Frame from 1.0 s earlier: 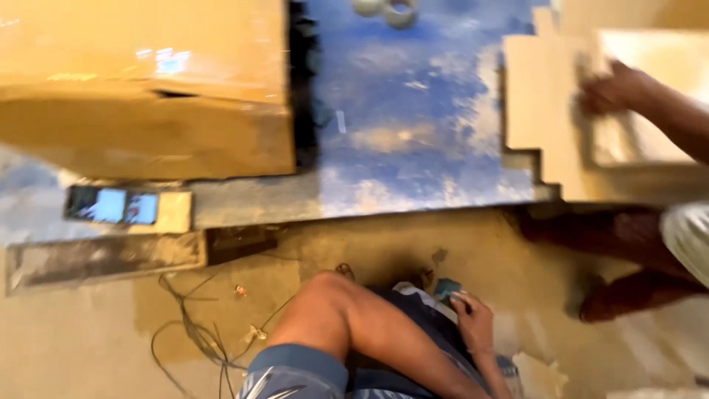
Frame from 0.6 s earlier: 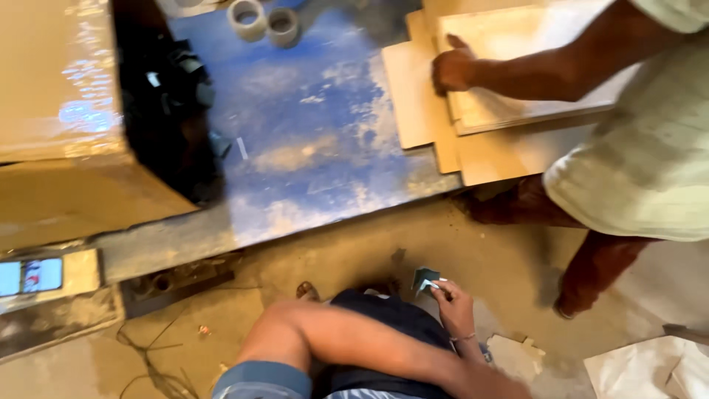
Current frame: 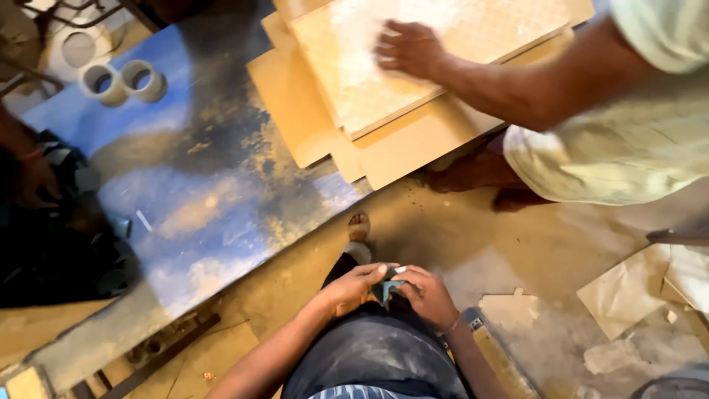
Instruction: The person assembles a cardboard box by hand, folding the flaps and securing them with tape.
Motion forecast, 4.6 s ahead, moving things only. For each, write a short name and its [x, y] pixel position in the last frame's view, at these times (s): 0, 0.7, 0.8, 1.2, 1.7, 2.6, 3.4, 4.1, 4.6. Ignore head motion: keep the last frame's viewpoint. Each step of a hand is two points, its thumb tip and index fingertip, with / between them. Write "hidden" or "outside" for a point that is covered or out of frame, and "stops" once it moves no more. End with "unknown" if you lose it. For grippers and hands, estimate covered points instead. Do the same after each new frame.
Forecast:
die-cut brown cardboard box blank: [427, 50] [427, 50] [427, 50] [427, 50] [427, 50] [427, 50] [426, 82] [422, 61] [425, 61]
stack of grid-patterned tiles: [432, 33] [432, 33] [432, 33] [454, 34] [452, 44] [425, 79] [420, 82] stops
dark green corner protector: [388, 274] [357, 185] [360, 192] [334, 210] [349, 204] [331, 200] [348, 191] [348, 191] hidden
dark green corner protector: [388, 290] [474, 201] [502, 159] [525, 82] [530, 102] [528, 105] [529, 102] [529, 102] hidden
left hand: [384, 267]/[400, 270] [354, 187]/[344, 185] [356, 188]/[341, 190] [321, 212]/[321, 219] [329, 203]/[327, 199] [325, 193]/[324, 204] [330, 219]/[292, 239] [349, 194]/[338, 197] [364, 206]/[351, 173]
right hand: [400, 286]/[395, 279] [483, 186]/[477, 178] [517, 152]/[514, 143] [526, 76]/[529, 75] [536, 78]/[524, 88] [528, 88]/[530, 99] [533, 95]/[534, 97] [527, 79]/[524, 75] [533, 99]/[517, 73]

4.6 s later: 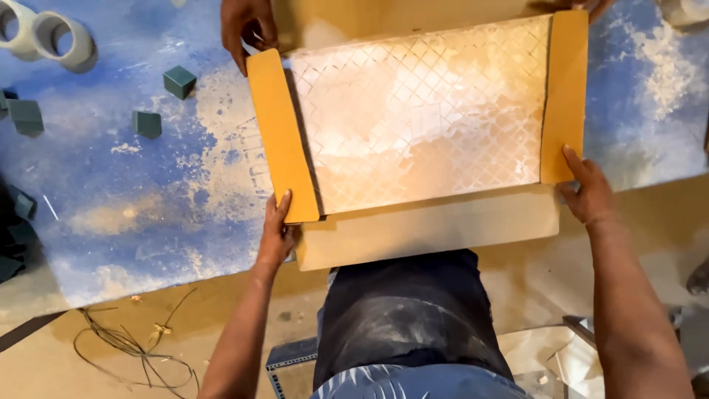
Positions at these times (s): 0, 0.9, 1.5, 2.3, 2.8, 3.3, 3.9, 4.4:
die-cut brown cardboard box blank: [419, 127] [445, 101] [387, 146] [391, 90] hidden hidden hidden hidden
stack of grid-patterned tiles: [419, 120] [419, 120] [419, 120] [417, 91] hidden hidden hidden hidden
die-cut brown cardboard box blank: outside outside outside [648, 90] [545, 96] [442, 95] [437, 102] [445, 111]
left hand: [294, 226]/[290, 192] [316, 204]/[280, 221] [335, 201]/[294, 228] [332, 177]/[293, 169] [564, 356]/[588, 350] [390, 219]/[405, 164] [394, 120]/[388, 86] [405, 69]/[408, 49]
right hand: [557, 185]/[563, 146] [557, 183]/[558, 174] [685, 87]/outside unknown

